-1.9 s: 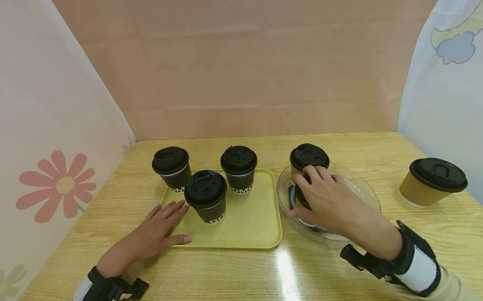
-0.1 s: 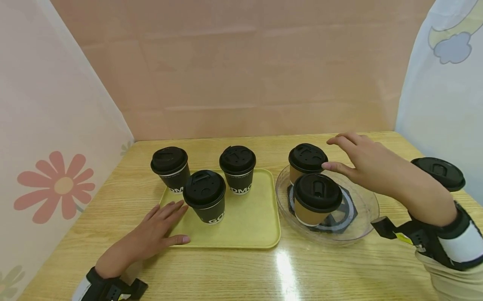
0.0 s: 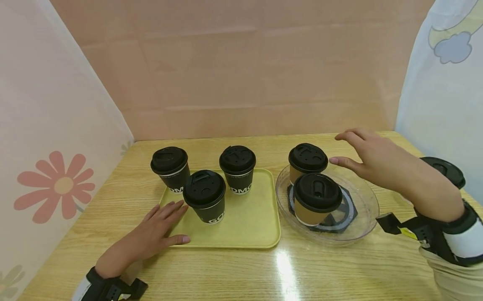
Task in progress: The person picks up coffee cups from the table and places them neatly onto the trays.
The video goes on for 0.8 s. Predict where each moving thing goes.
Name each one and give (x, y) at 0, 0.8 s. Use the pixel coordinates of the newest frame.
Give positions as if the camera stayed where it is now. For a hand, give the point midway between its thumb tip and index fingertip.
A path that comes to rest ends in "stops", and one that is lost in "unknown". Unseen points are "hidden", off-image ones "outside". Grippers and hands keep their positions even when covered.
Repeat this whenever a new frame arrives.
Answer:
right hand: (339, 150) (368, 140)

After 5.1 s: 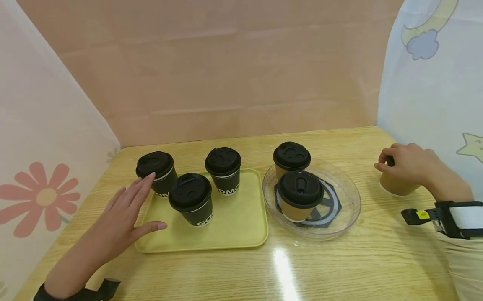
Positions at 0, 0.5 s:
left hand: (160, 204) (183, 200)

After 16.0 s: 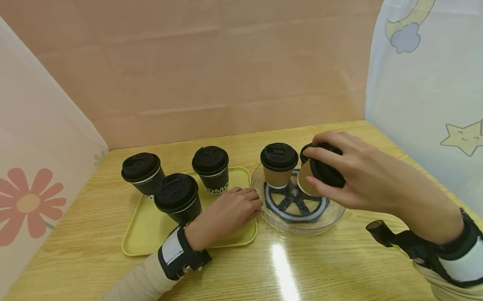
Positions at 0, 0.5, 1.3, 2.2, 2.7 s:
brown paper coffee cup with black lid: (321, 171) (313, 181) (306, 196) (304, 199) (304, 199)
right hand: (310, 169) (300, 176) (291, 190) (284, 197) (285, 197)

